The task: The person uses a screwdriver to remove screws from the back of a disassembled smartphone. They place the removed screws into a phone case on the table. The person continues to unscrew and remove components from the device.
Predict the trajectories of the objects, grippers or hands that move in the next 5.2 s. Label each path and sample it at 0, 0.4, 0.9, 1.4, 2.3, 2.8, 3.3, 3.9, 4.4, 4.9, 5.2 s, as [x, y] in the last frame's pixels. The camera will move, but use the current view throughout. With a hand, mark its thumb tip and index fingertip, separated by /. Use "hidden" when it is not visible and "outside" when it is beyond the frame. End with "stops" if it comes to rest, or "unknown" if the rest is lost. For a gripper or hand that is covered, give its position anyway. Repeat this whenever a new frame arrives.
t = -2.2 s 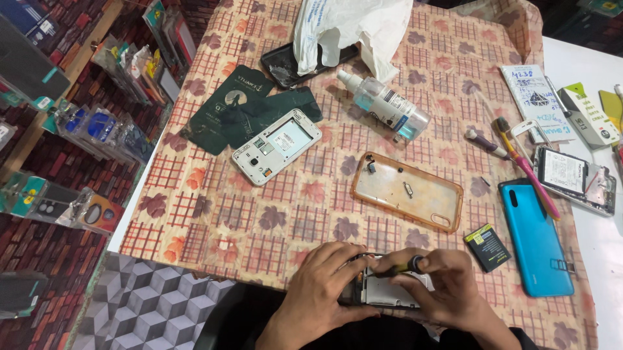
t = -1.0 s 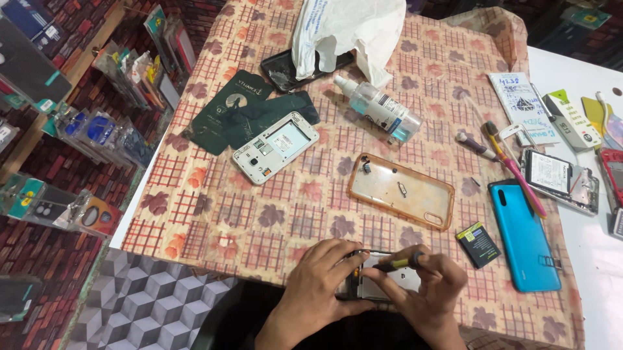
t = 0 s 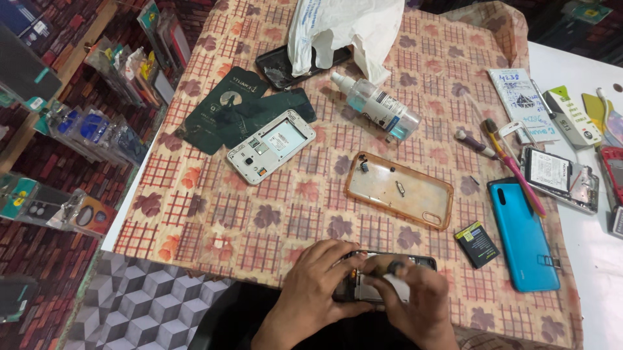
green and black screwdriver: [388, 268] [394, 266] [376, 279] [387, 278] [419, 271] [435, 177] [424, 184] [434, 187] [395, 212] [395, 219] [390, 222]
left hand: [370, 309]/[359, 258] [369, 308]/[358, 256] [362, 303]/[358, 255] [366, 304]/[352, 261] [370, 309]/[356, 265] [358, 311]/[359, 262] [357, 314]/[355, 270] [360, 313]/[351, 248] [363, 313]/[346, 253] stops
right hand: [370, 286]/[406, 275] [381, 284]/[413, 265] [358, 283]/[386, 277] [359, 284]/[402, 284] [391, 282]/[399, 266] [424, 183]/[470, 159] [413, 193]/[453, 169] [420, 198]/[466, 171] [388, 223]/[421, 185] [389, 230]/[417, 188] [383, 236]/[408, 192]

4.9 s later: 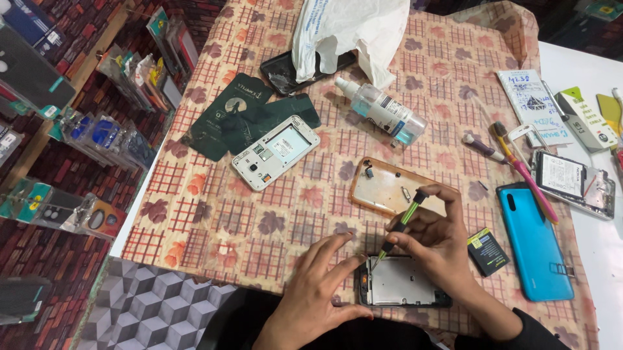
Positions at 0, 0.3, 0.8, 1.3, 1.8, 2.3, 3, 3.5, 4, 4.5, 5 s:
green and black screwdriver: [401, 224] [396, 226] [389, 234] [391, 234] [391, 230] [391, 229] [392, 231] [392, 232] [393, 234] [394, 235] [397, 248]
left hand: [371, 318]/[357, 259] [370, 316]/[355, 260] [370, 317]/[354, 262] [372, 317]/[356, 264] [364, 296]/[361, 282] [362, 297]/[356, 287] [362, 297]/[355, 290] [361, 298]/[354, 292] [361, 295]/[356, 288] [364, 302]/[354, 290] [366, 319]/[357, 263]
right hand: [396, 235]/[424, 192] [389, 241]/[415, 196] [382, 250]/[403, 204] [386, 246]/[405, 199] [390, 239]/[406, 195] [388, 241]/[408, 197] [389, 243]/[410, 198] [388, 245]/[409, 199] [388, 246]/[411, 199] [388, 247]/[411, 202] [389, 267]/[418, 228]

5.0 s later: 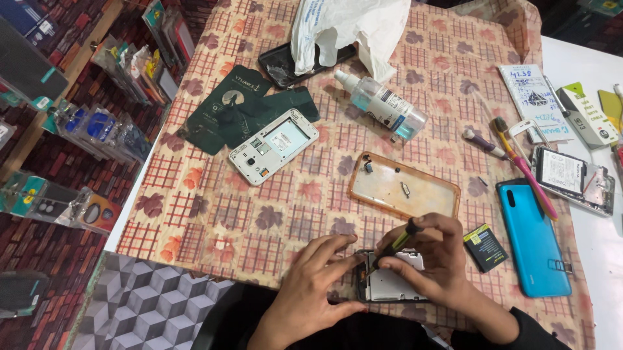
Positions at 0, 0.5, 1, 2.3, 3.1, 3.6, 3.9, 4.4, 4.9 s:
green and black screwdriver: [395, 244] [392, 250] [394, 284] [440, 187] [438, 180] [407, 231] [399, 234] [409, 232] [406, 238]
left hand: [364, 314]/[355, 258] [365, 313]/[357, 258] [364, 311]/[360, 259] [363, 314]/[360, 258] [362, 313]/[353, 256] [366, 313]/[355, 257] [366, 315]/[354, 258] [364, 293]/[357, 274] [362, 288]/[356, 279]
right hand: [387, 263]/[417, 223] [383, 271]/[412, 234] [379, 301]/[406, 282] [425, 202]/[474, 171] [428, 192]/[475, 167] [401, 245]/[438, 200] [388, 252]/[424, 210] [401, 249]/[441, 203] [398, 256]/[435, 209]

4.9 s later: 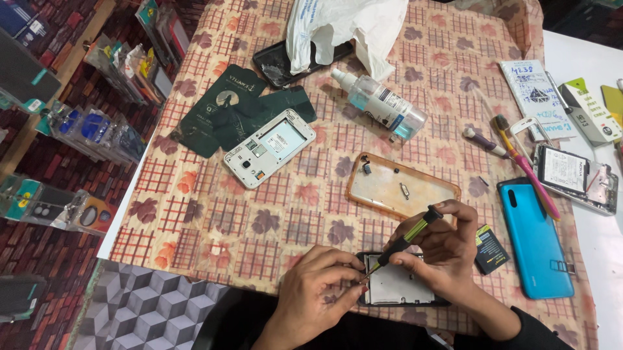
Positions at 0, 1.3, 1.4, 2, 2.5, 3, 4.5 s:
green and black screwdriver: [406, 238] [408, 242] [408, 242] [406, 243] [409, 242] [403, 244] [401, 272]
left hand: [362, 290]/[356, 281] [361, 288]/[359, 279] [359, 287]/[357, 279] [360, 288]/[355, 279] [362, 299]/[357, 270] [363, 303]/[353, 264] [361, 299]/[354, 264]
right hand: [398, 256]/[435, 209] [399, 259]/[441, 214] [400, 260]/[442, 215] [396, 262]/[438, 217] [400, 259]/[442, 214] [390, 261]/[428, 225] [374, 281]/[428, 253]

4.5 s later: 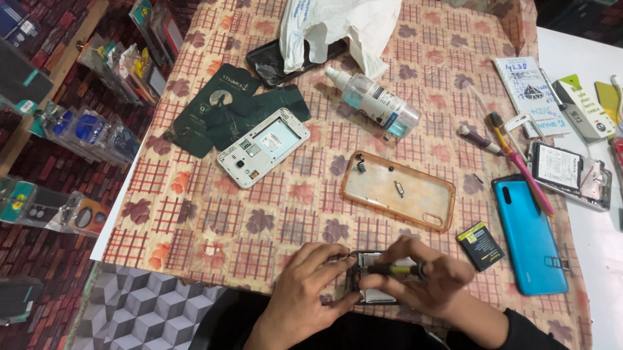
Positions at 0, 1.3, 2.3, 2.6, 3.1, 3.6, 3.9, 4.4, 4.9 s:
green and black screwdriver: [397, 269] [409, 210] [418, 188] [424, 183] [474, 212] [484, 265] [477, 276] [452, 289] [450, 287]
opened black smartphone with silver plate: [394, 278] [395, 279] [398, 278] [396, 272] [387, 264] [386, 272] [381, 277] stops
left hand: [358, 297]/[350, 262] [359, 306]/[350, 258] [360, 314]/[353, 259] [365, 318]/[356, 247] [355, 300]/[336, 225] [350, 303]/[346, 243] [342, 306]/[346, 246] [382, 316]/[372, 263] [385, 317]/[375, 265]
right hand: [370, 279]/[423, 250] [400, 227]/[439, 192] [411, 200]/[458, 178] [414, 195]/[463, 171] [457, 223]/[523, 205] [473, 269]/[538, 266] [465, 278]/[526, 277] [441, 294]/[500, 294] [441, 294]/[499, 293]

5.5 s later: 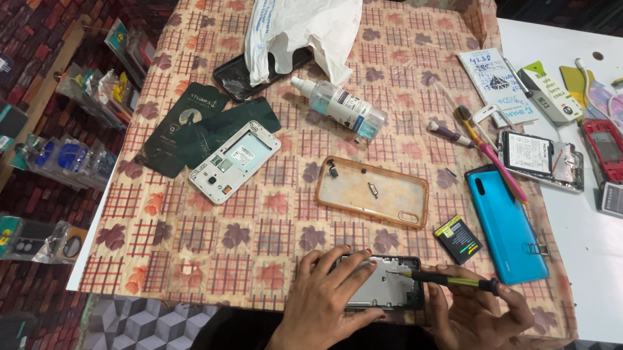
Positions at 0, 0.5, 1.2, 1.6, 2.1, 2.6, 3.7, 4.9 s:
green and black screwdriver: [448, 279] [449, 277] [432, 263] [418, 278] [419, 273] [425, 267] [437, 253] [440, 265]
right hand: [436, 286]/[491, 278] [435, 284]/[492, 275] [415, 274]/[460, 258] [399, 281]/[436, 274] [405, 280]/[439, 276] [403, 275]/[448, 264] [417, 266]/[472, 238] [417, 269]/[479, 259]

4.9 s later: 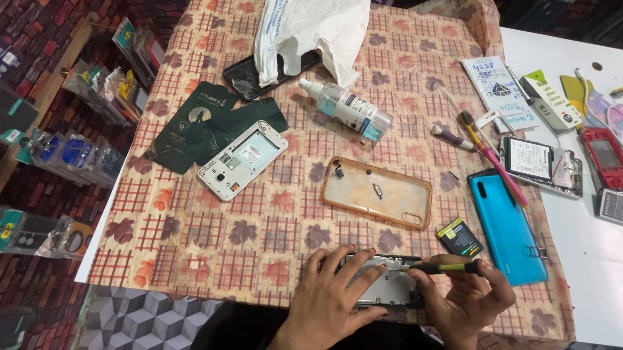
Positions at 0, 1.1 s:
green and black screwdriver: [440, 267] [467, 272]
left hand: [384, 317]/[379, 268] [401, 315]/[392, 272]
right hand: [417, 271]/[479, 262] [441, 270]/[512, 264]

